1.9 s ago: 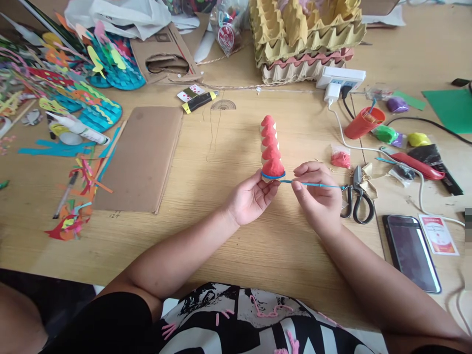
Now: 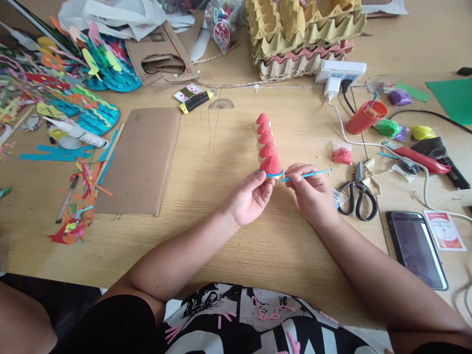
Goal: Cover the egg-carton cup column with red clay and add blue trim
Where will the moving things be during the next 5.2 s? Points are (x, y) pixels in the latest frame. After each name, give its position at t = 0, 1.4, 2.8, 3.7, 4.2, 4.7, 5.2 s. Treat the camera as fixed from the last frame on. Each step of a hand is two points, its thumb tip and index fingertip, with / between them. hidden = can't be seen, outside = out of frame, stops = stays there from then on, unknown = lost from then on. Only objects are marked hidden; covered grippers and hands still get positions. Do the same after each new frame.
thin blue sculpting tool: (308, 174) (302, 182) (308, 177) (313, 178) (310, 178) stops
left hand: (266, 173)/(266, 168) (268, 173)/(277, 165) (264, 174)/(270, 174) (260, 171)/(268, 170) (261, 172)/(272, 167) (262, 172)/(270, 172) (262, 173)/(274, 168)
right hand: (291, 175)/(292, 179) (269, 186)/(290, 178) (285, 176)/(296, 173) (288, 180)/(287, 179) (287, 179)/(291, 183) (280, 183)/(290, 181) (283, 179)/(292, 178)

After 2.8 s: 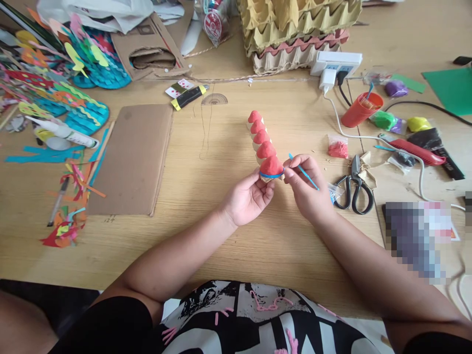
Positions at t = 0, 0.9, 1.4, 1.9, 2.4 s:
right hand: (280, 171)/(291, 168) (282, 175)/(282, 174) (281, 174)/(286, 178) (274, 178)/(285, 176) (277, 174)/(287, 173)

